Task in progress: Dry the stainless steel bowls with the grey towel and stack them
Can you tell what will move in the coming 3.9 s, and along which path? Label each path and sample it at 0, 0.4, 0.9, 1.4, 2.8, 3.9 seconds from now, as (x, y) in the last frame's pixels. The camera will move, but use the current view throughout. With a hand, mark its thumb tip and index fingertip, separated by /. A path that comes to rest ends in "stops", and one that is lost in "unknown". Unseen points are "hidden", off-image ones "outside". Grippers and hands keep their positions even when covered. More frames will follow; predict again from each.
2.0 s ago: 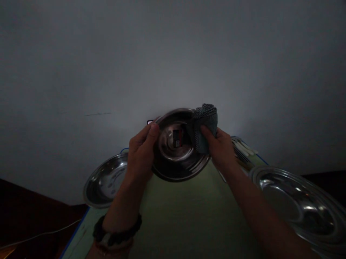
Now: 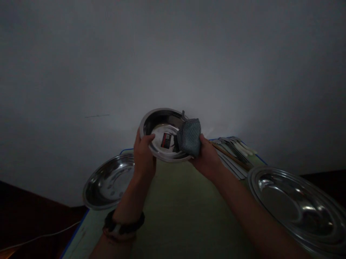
small stainless steel bowl: (167, 135) (167, 142) (191, 152) (194, 154) (194, 154) (181, 157)
grey towel: (190, 137) (202, 140) (193, 142) (189, 143) (195, 145) (208, 134)
left hand: (154, 134)/(150, 120) (150, 129)/(144, 115) (169, 131)/(176, 126) (174, 133)/(181, 124) (174, 133)/(177, 124) (160, 131)/(159, 148)
right hand: (197, 135)/(186, 133) (206, 133)/(202, 129) (175, 144)/(177, 133) (172, 149)/(171, 131) (175, 157)/(172, 140) (195, 140)/(197, 149)

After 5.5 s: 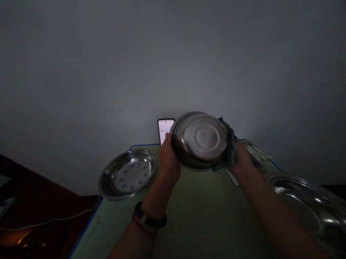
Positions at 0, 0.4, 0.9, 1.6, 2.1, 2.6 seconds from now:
small stainless steel bowl: (199, 141) (214, 182) (202, 150) (209, 175) (183, 179) (179, 172)
grey towel: (229, 146) (231, 170) (234, 138) (232, 158) (207, 165) (195, 164)
left hand: (168, 131)/(176, 132) (203, 153)/(206, 166) (173, 126)/(181, 136) (191, 144)/(194, 153) (182, 148)/(181, 160) (183, 146)/(178, 162)
right hand: (223, 128)/(214, 133) (212, 151)/(212, 158) (225, 123)/(218, 128) (217, 141)/(210, 146) (198, 150)/(199, 162) (189, 151)/(186, 155)

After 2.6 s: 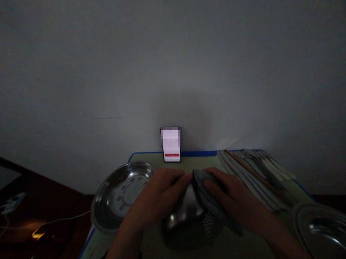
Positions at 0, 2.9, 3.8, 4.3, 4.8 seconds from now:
small stainless steel bowl: (189, 214) (187, 237) (195, 179) (198, 209) (197, 206)
grey towel: (211, 201) (240, 204) (242, 191) (242, 184) (241, 185)
left hand: (193, 175)/(187, 197) (168, 181)/(170, 191) (161, 149)/(166, 162) (178, 164)/(183, 173) (171, 158)/(172, 176)
right hand: (201, 181)/(197, 183) (227, 178)/(234, 195) unknown

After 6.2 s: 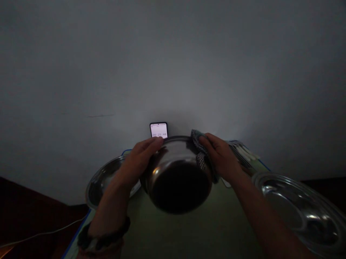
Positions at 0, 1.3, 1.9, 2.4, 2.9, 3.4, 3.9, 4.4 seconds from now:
small stainless steel bowl: (177, 175) (178, 165) (181, 176) (181, 174) (180, 166) (172, 166) (173, 164) (175, 164)
grey towel: (203, 153) (208, 148) (205, 154) (204, 153) (239, 126) (173, 164) (169, 166) (178, 165)
left hand: (165, 140)/(167, 152) (155, 135)/(159, 149) (167, 147)/(168, 160) (164, 147)/(168, 156) (172, 143)/(172, 159) (164, 143)/(169, 147) (159, 140)/(164, 143) (168, 139)/(178, 148)
right hand: (198, 138)/(201, 149) (206, 131)/(206, 144) (198, 141)/(201, 151) (198, 138)/(202, 150) (255, 117)/(230, 114) (175, 159)/(177, 135) (175, 164)/(165, 151) (166, 167)/(169, 141)

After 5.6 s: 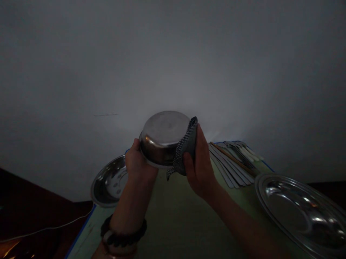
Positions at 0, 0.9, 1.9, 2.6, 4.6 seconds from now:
small stainless steel bowl: (167, 140) (188, 161) (186, 162) (182, 160) hidden
grey towel: (185, 148) (192, 144) (182, 166) (189, 155) (185, 148)
left hand: (145, 136)/(154, 129) (189, 140)/(190, 161) (174, 140)/(182, 145) (174, 134)/(178, 153) unknown
right hand: (185, 155)/(197, 127) (191, 147)/(187, 131) (187, 153)/(176, 143) (191, 150)/(185, 133) (188, 150)/(189, 129)

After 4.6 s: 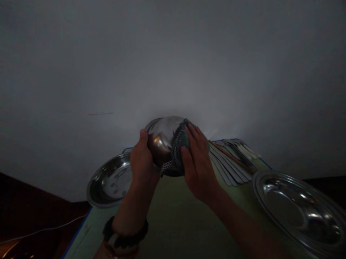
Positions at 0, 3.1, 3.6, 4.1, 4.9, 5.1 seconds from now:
small stainless steel bowl: hidden (193, 158) (192, 158) (192, 158) (173, 147) (166, 144)
grey towel: (181, 147) (188, 153) (172, 156) (193, 151) (174, 157) (178, 153)
right hand: (184, 149)/(185, 126) (174, 156)/(169, 141) (167, 166)/(156, 163) (180, 161)/(182, 144) (165, 178)/(156, 165) (167, 178)/(161, 169)

